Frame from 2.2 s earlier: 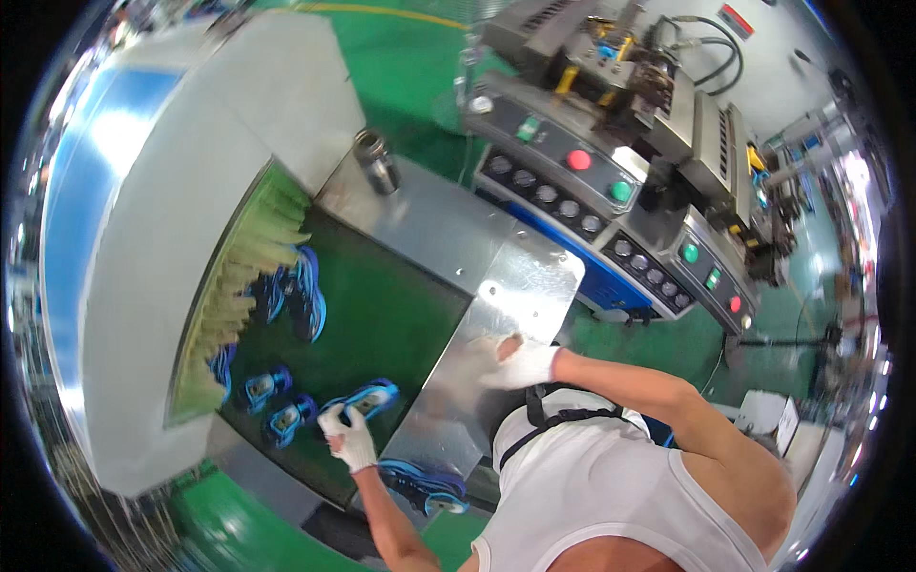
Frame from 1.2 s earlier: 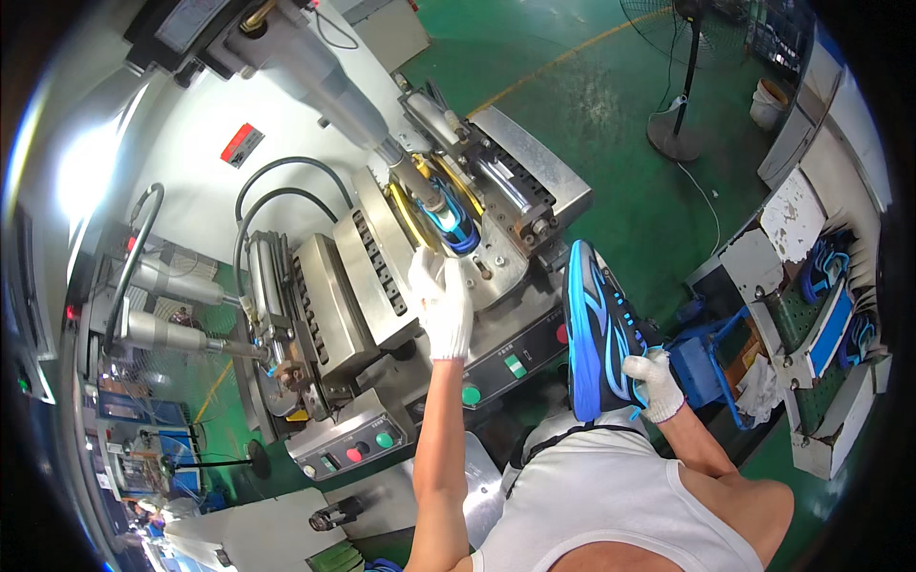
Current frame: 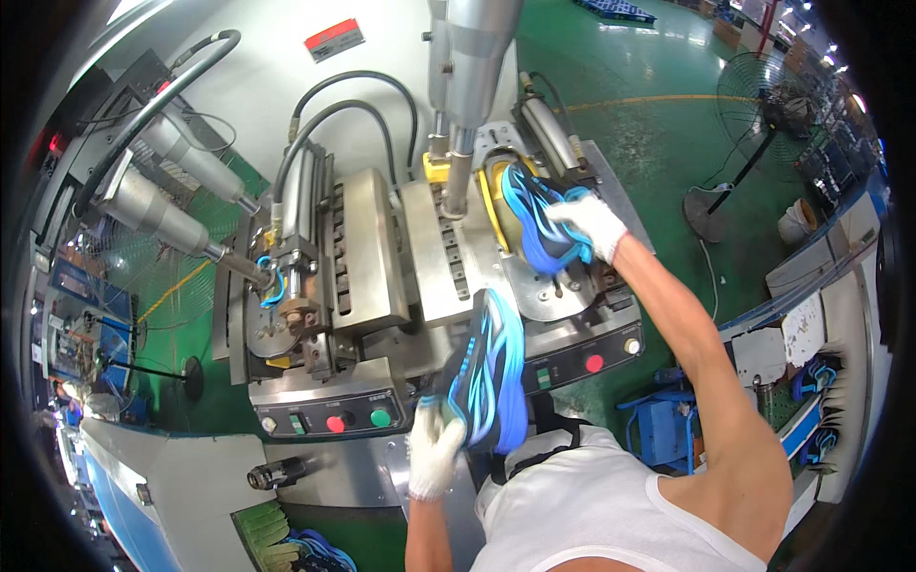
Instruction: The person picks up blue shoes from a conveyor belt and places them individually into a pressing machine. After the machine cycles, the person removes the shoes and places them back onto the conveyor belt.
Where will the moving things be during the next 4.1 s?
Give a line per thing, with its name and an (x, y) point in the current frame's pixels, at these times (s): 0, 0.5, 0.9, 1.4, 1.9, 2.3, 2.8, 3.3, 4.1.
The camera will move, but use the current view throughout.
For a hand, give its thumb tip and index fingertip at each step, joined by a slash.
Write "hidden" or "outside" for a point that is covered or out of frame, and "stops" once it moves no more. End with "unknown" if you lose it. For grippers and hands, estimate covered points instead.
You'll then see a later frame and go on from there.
blue and black sneaker: (544, 219) (531, 207) (524, 208) stops
blue and black sneaker: (487, 372) (411, 482) (413, 481) stops
blue and black sneaker: (272, 279) (272, 279) (272, 279) (272, 279) (272, 279) (272, 279) (272, 279) (272, 279) (268, 316)
blue and black sneaker: (323, 551) (323, 551) (323, 551) (324, 545) (371, 537) (423, 497) (474, 376) (454, 373) (417, 357)
left hand: (460, 426)/(447, 397) (444, 496)/(411, 502) (439, 491)/(408, 494) (309, 545)/(316, 554) (364, 540)/(355, 538) (387, 486)/(358, 473) (332, 437)/(310, 425) (305, 330)/(290, 305) (277, 335)/(252, 318)
right hand: (550, 213)/(551, 213) (518, 211)/(528, 198) (513, 372)/(485, 347) (555, 427)/(548, 387) (424, 534)/(404, 506) (430, 488)/(424, 463) (522, 387)/(485, 379) (491, 390)/(466, 370) (442, 369)/(435, 351)

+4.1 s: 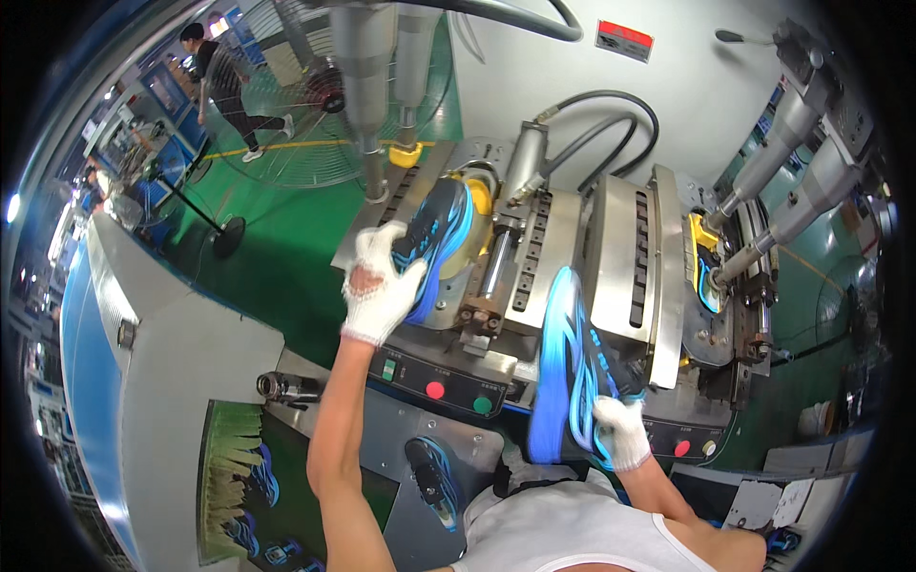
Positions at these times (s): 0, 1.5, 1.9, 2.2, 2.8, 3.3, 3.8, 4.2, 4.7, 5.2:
blue and black sneaker: (434, 479) (434, 479) (425, 469) (438, 495) (651, 559) hidden hidden hidden hidden hidden
blue and black sneaker: (434, 243) (396, 500) (395, 502) (391, 503) (618, 526) (757, 570) (770, 556) stops
blue and black sneaker: (575, 372) (422, 227) stops
blue and black sneaker: (303, 570) (303, 570) (303, 570) (303, 570) (303, 570) (303, 570) (303, 570) (303, 570) (303, 570) (331, 555)
left hand: (420, 267)/(403, 233) (431, 512)/(406, 513) (423, 512)/(401, 508) (409, 513)/(397, 511) (576, 542)/(557, 508) (733, 565)/(753, 533) (698, 563)/(713, 543) (340, 508)/(333, 506) outside (328, 555)/(323, 556)
right hand: (593, 395)/(590, 373) (488, 411)/(477, 375) (440, 483)/(458, 461) (459, 496)/(467, 483) outside/(635, 561) outside unknown

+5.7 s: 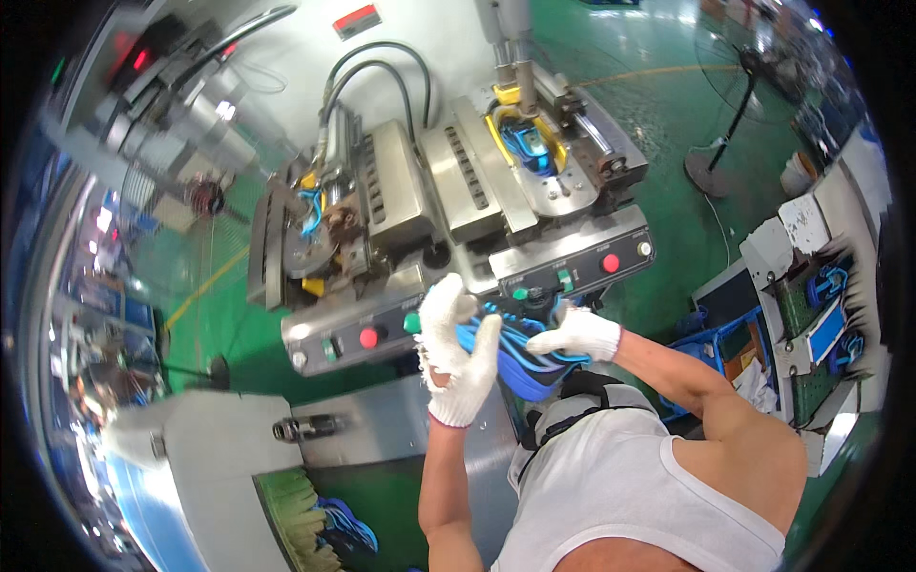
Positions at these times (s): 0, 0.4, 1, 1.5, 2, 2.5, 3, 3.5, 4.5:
blue and black sneaker: (527, 143) (537, 138) (527, 138) (466, 395) (442, 417) (451, 422) stops
blue and black sneaker: (515, 343) (653, 251) (635, 199) (517, 147) (507, 136) stops
blue and black sneaker: outside outside outside outside outside outside (421, 571) (423, 425) (482, 259)
left hand: (486, 322)/(455, 288) (537, 151)/(503, 146) (519, 142)/(490, 130) (468, 414)/(435, 401) (471, 409)/(440, 422) outside outside (430, 426)/(417, 417) (322, 276)/(312, 263)
right hand: (530, 352)/(532, 328) (666, 288)/(661, 279) (646, 247)/(647, 233) (516, 151)/(524, 149) (509, 190)/(512, 157) (556, 293)/(533, 255) (504, 422)/(493, 392) (443, 441)/(438, 420) (518, 272)/(500, 254)

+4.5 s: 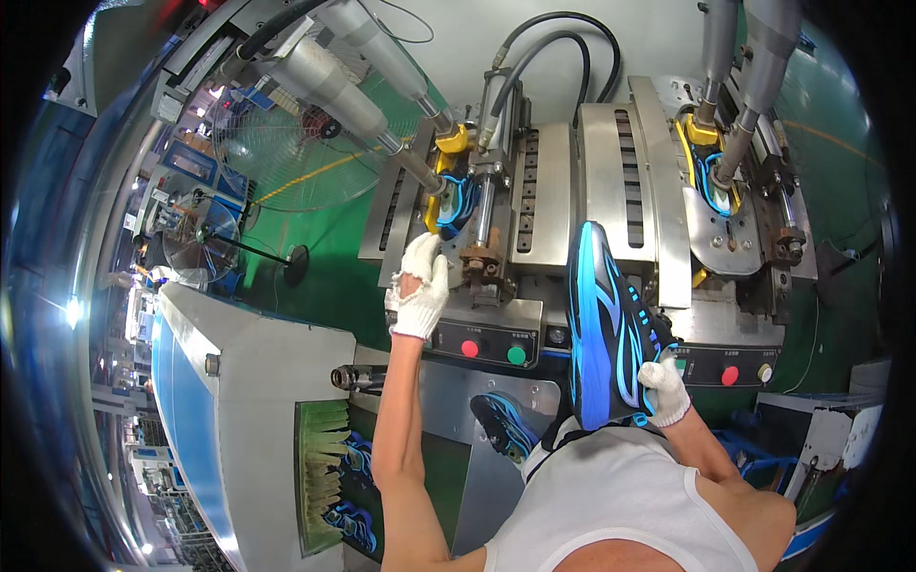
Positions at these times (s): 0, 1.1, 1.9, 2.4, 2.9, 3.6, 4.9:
blue and black sneaker: (504, 426) (504, 426) (504, 426) (504, 426) (502, 418) (663, 504) hidden
blue and black sneaker: (454, 200) (409, 254) (473, 441) (477, 443) (481, 441) (624, 441) hidden
blue and black sneaker: (613, 329) (518, 277) (474, 196) (390, 263) stops
left hand: (440, 258)/(434, 238) (411, 273)/(375, 253) (495, 459)/(463, 457) (501, 457)/(481, 460) (496, 461)/(484, 469) (594, 479)/(578, 441) (418, 464)/(417, 463)
right hand: (637, 366)/(631, 326) (548, 302)/(547, 280) (459, 191)/(468, 188) (534, 370)/(508, 334) (517, 439)/(525, 410) (650, 515)/(677, 500) (626, 469)/(633, 445)

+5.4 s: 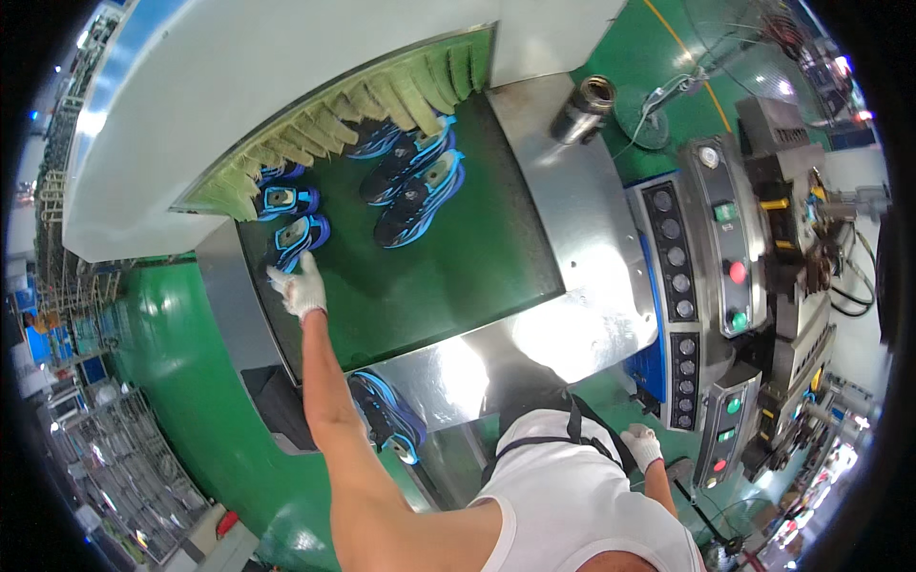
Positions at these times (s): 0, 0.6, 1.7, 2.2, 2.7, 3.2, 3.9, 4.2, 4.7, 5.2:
blue and black sneaker: hidden hidden (792, 386) (797, 386) (730, 391) (605, 312) stops
blue and black sneaker: (296, 242) (343, 273) (703, 485) (724, 473) (776, 364) (781, 373) (800, 373) stops
blue and black sneaker: (419, 199) (419, 199) (419, 199) (419, 199) (419, 199) (419, 199) (417, 199) (429, 225) (684, 320) (760, 392)
left hand: (306, 255)/(268, 269) (326, 285)/(317, 281) (780, 378)/(786, 348) (793, 366)/(788, 363) (697, 391)/(701, 361) (587, 343)/(563, 314) (423, 194)/(386, 193) (410, 225)/(399, 215) (687, 353)/(709, 347) (768, 269)/(787, 251)
right hand: (624, 433)/(633, 424) (574, 351)/(582, 321) (684, 499)/(683, 487) (699, 488)/(695, 487) (781, 361)/(779, 360) (783, 362)/(784, 367) (672, 390)/(706, 373) (647, 375)/(673, 355) (662, 344)/(675, 315) (757, 418)/(762, 393)

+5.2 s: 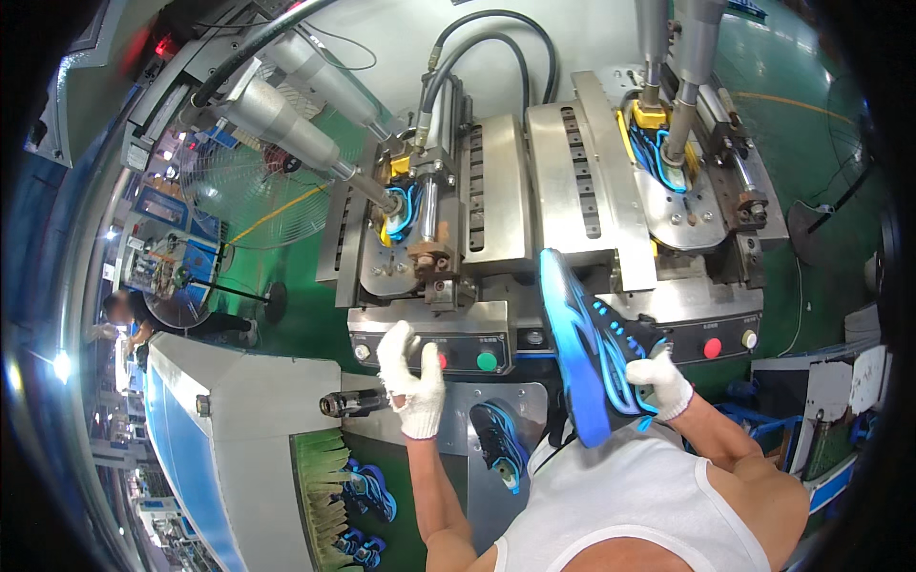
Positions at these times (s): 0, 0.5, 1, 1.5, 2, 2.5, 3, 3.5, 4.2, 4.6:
blue and black sneaker: (399, 209) (399, 209) (419, 202) (388, 219) (417, 446) (474, 464) (474, 439) (481, 447) (481, 447) hidden
blue and black sneaker: (598, 350) (562, 328) (579, 319) (543, 305) (422, 219) (435, 202) (389, 223) stops
blue and black sneaker: (368, 552) (368, 552) (368, 552) (368, 552) (368, 552) (368, 552) (368, 552) (368, 552) (414, 530) (441, 451)
left hand: (428, 347)/(404, 327) (407, 292)/(402, 267) (429, 219)/(391, 196) (385, 234)/(357, 217) (433, 464)/(405, 459) (504, 475)/(480, 482) (518, 438)/(506, 449) (377, 550)/(368, 565) (406, 533)/(406, 534) (472, 466)/(467, 459)
right hand: (625, 370)/(605, 342) (602, 347)/(573, 330) (605, 365)/(594, 319) (575, 336)/(571, 315) (407, 209)/(412, 207) (408, 202)/(416, 202) (524, 355)/(491, 340) (613, 397)/(602, 357) (519, 471)/(524, 435) (491, 469)/(471, 452)

